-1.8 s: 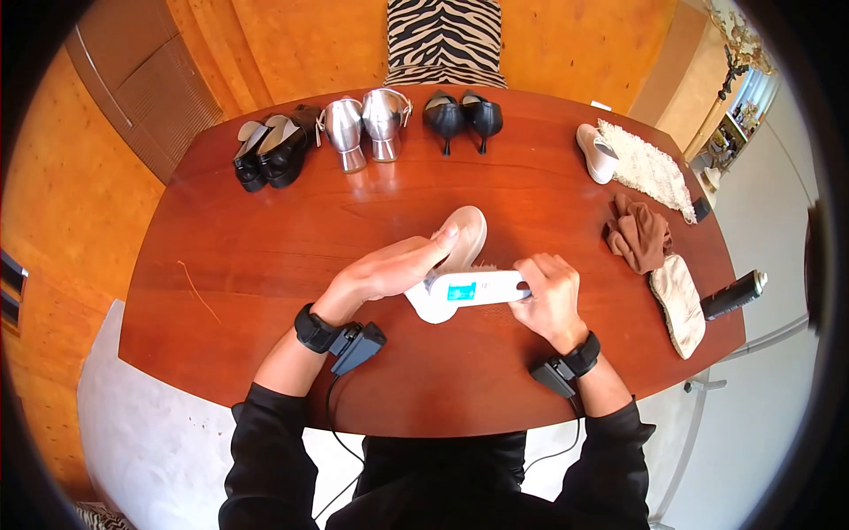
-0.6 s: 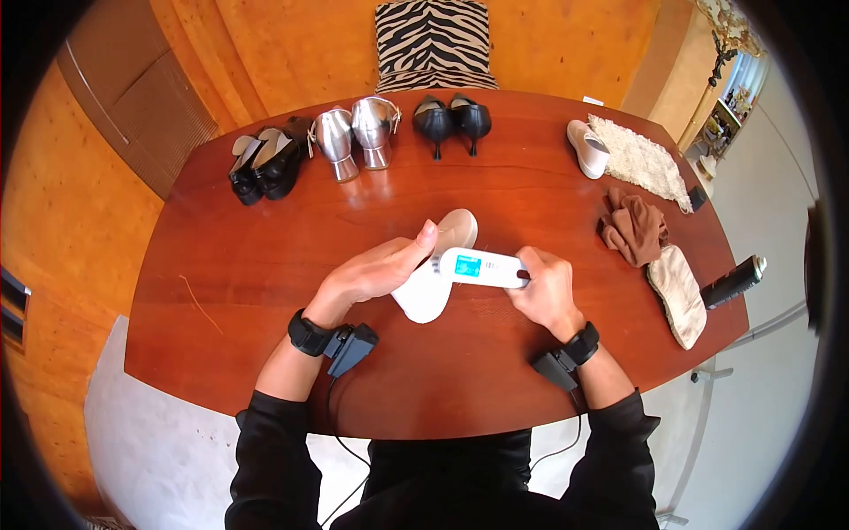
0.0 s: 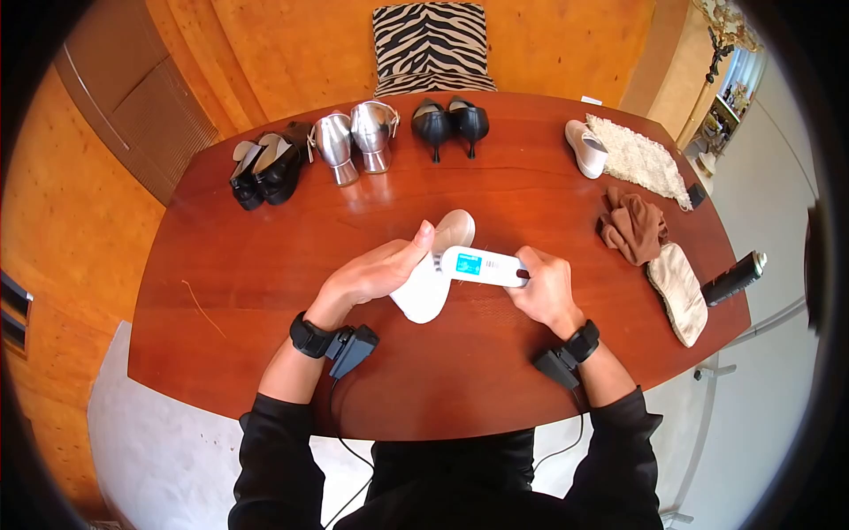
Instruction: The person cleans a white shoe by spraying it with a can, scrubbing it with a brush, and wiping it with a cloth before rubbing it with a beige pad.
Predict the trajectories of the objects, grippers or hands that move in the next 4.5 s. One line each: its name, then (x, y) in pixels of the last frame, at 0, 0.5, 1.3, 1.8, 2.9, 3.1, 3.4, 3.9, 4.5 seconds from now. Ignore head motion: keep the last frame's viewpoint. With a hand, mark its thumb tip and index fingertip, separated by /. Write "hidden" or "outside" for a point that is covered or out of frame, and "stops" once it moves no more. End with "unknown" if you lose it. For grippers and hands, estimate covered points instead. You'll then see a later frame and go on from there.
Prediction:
white scrub brush with blue label: (486, 268) (480, 277) (463, 303) (461, 310) (486, 269) (488, 259) stops
left hand: (426, 220)/(433, 275) (425, 218)/(429, 275) (429, 215)/(455, 246) (424, 211)/(447, 236) (428, 219)/(452, 259) (433, 224)/(448, 267) (430, 223)/(447, 268) (439, 228)/(438, 277) (445, 240)/(433, 283)
right hand: (509, 275)/(521, 271) (503, 284)/(514, 277) (502, 293)/(511, 289) (499, 299)/(506, 291) (507, 280)/(519, 274) (512, 273)/(524, 269) stops

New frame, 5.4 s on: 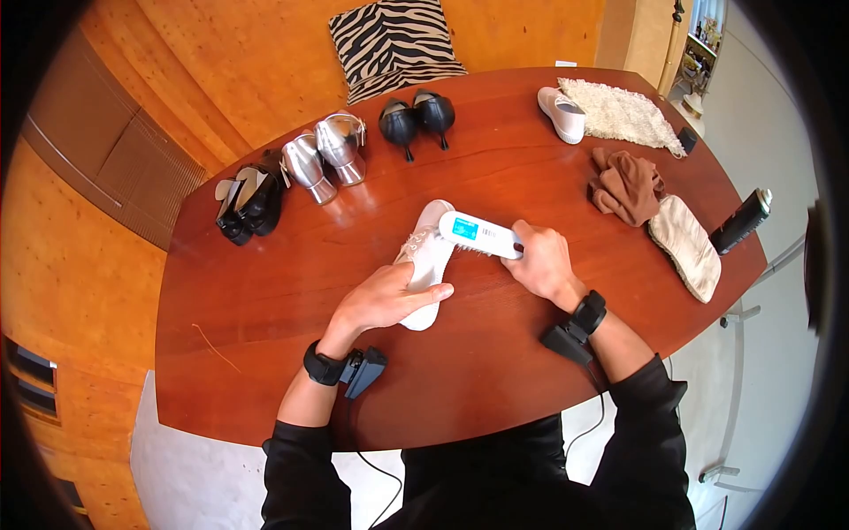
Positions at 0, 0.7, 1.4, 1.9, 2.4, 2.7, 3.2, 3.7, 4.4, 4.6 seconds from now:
white lace-up shoe: (426, 264) (426, 263) (429, 265) (430, 264) (428, 261) (434, 251) (434, 249) (436, 249) (442, 252) (442, 250)
white scrub brush with blue label: (482, 235) (482, 234) (477, 242) (472, 252) (477, 244) (488, 227) (494, 219) (501, 213) (510, 203) (497, 218)
left hand: (450, 288)/(428, 290) (455, 287)/(429, 294) (461, 297)/(430, 292) (465, 299)/(427, 296) (460, 296)/(421, 293) (459, 291)/(435, 280) (457, 295)/(434, 283) (463, 299)/(428, 286) (467, 307)/(436, 283) (468, 307)/(435, 291)
right hand: (508, 253)/(516, 244) (506, 253)/(516, 244) (499, 261)/(510, 249) (497, 267)/(505, 255) (503, 260)/(510, 248) (511, 247)/(521, 237) (513, 242)/(525, 231) (520, 234)/(532, 226) (529, 225)/(541, 218) (519, 237)/(531, 228)

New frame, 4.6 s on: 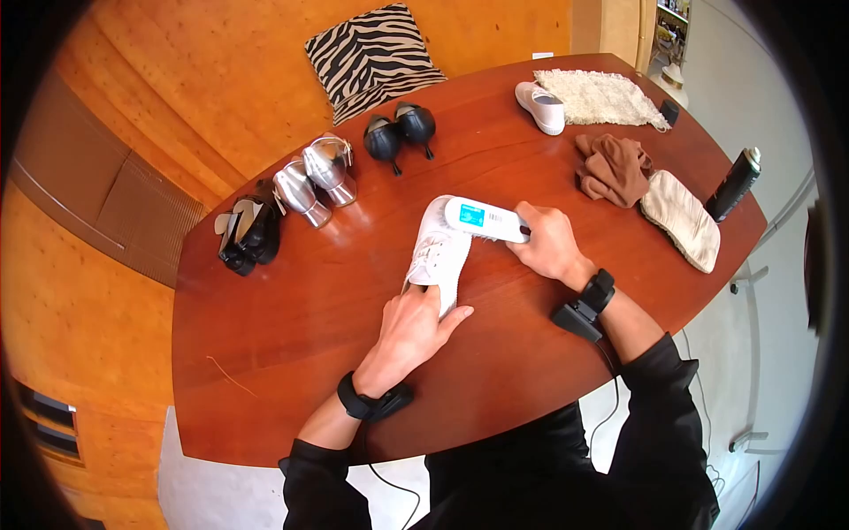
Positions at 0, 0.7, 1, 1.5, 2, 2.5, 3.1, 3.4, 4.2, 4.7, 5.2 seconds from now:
white lace-up shoe: (436, 258) (423, 254) (434, 256) (435, 255) (439, 257) (442, 257) (434, 264) (428, 270) (430, 274) stops
white scrub brush with blue label: (487, 220) (485, 220) (492, 213) (493, 213) (493, 213) (492, 212) (485, 228) (486, 232) (488, 229) (481, 237) (480, 236)
left hand: (468, 311)/(434, 298) (443, 303)/(424, 278) (447, 305)/(431, 280) (453, 308)/(435, 278) (460, 313)/(441, 272) (471, 322)/(439, 280) (454, 315)/(438, 272) (433, 311)/(421, 291) (379, 250)/(412, 271) (408, 255)/(438, 258) (401, 259)/(436, 256)

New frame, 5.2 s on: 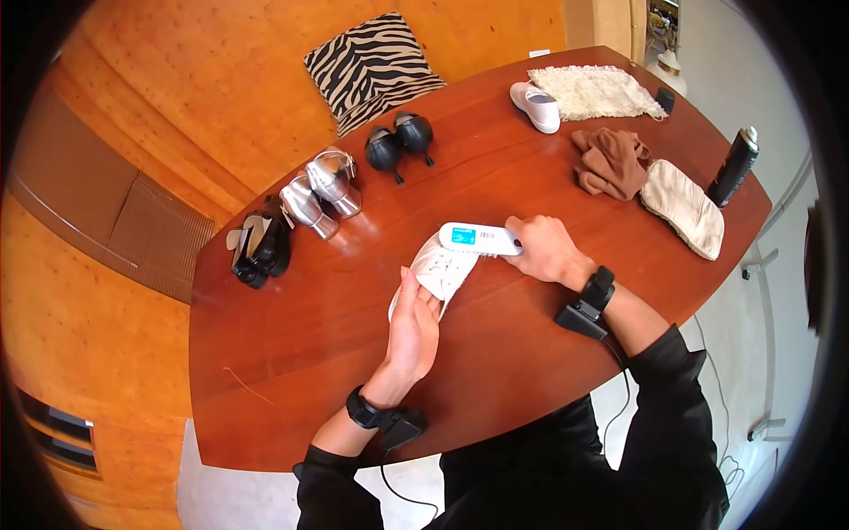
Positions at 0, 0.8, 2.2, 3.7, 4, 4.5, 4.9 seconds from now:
white scrub brush with blue label: (480, 238) (492, 219) (480, 240) (478, 239) (480, 237) (485, 227) (480, 235)
left hand: (401, 265)/(437, 260) (405, 268)/(436, 259) (453, 289)/(447, 270) (467, 295)/(449, 276) (470, 297)/(450, 279) (471, 298)/(451, 284) (474, 301)/(454, 289)
right hand: (506, 252)/(515, 238) (523, 233)/(530, 227) (510, 249)/(515, 239) (508, 246)/(515, 239) (512, 241)/(518, 234) (515, 233)/(524, 228) (509, 241)/(517, 233)

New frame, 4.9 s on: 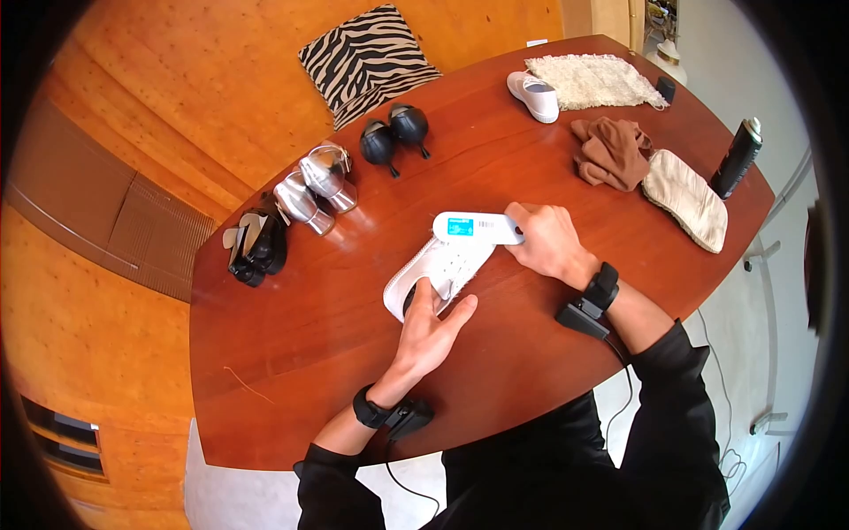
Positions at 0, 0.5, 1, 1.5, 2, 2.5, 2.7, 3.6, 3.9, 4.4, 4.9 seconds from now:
white lace-up shoe: (436, 272) (438, 269) (438, 270) (432, 271) (430, 275) (429, 274) (429, 275) (424, 275) (427, 273) (424, 282) (426, 289)
white scrub brush with blue label: (478, 228) (483, 220) (485, 218) (479, 227) (480, 231) (479, 231) (477, 240) (476, 254) (488, 233) (482, 246) (477, 264)
left hand: (472, 297)/(452, 285) (465, 290)/(451, 275) (445, 280)/(425, 295) (454, 287)/(448, 275) (463, 295)/(455, 295) (451, 287)/(445, 298) (455, 289)/(448, 297) (456, 293)/(455, 289) (453, 296)/(450, 294) (458, 300)/(457, 292) (466, 305)/(465, 293)
right hand: (508, 234)/(516, 225) (513, 229)/(521, 221) (513, 228)/(521, 220) (509, 238)/(518, 227) (506, 241)/(513, 228) (506, 243)/(514, 229) (504, 248)/(511, 233) (505, 251)/(505, 237) (515, 233)/(519, 223) (507, 247)/(512, 236) (495, 261)/(499, 246)

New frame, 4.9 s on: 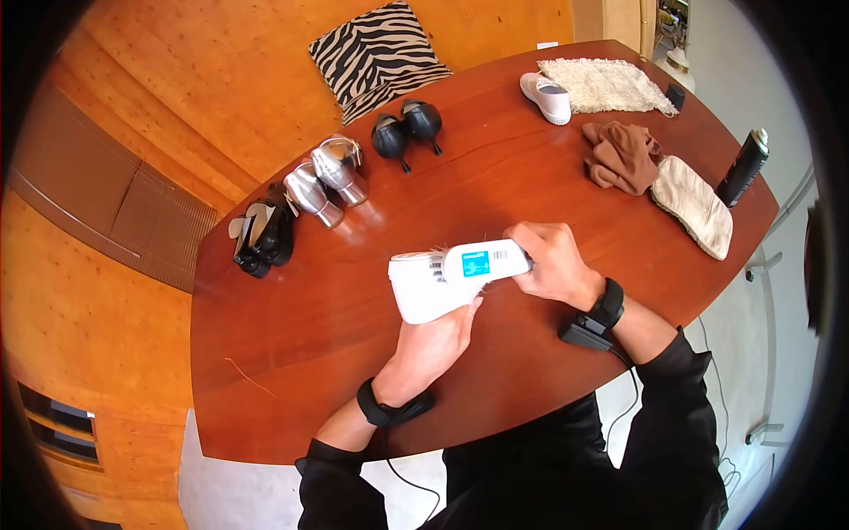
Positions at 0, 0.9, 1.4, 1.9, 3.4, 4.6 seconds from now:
white lace-up shoe: (438, 284) (436, 276) (439, 282) (441, 290) (437, 279) (424, 258)
white scrub brush with blue label: (490, 261) (500, 234) (493, 246) (487, 268) (494, 249) (499, 227)
left hand: (478, 301)/(477, 289) (470, 294)/(466, 285) (475, 302)/(473, 293) (480, 305)/(480, 291) (474, 298)/(472, 291) (449, 278)/(434, 296)
right hand: (508, 258)/(512, 243) (524, 236)/(529, 228) (515, 246)/(522, 238) (506, 262)/(510, 249) (510, 251)/(518, 242) (525, 234)/(529, 225)

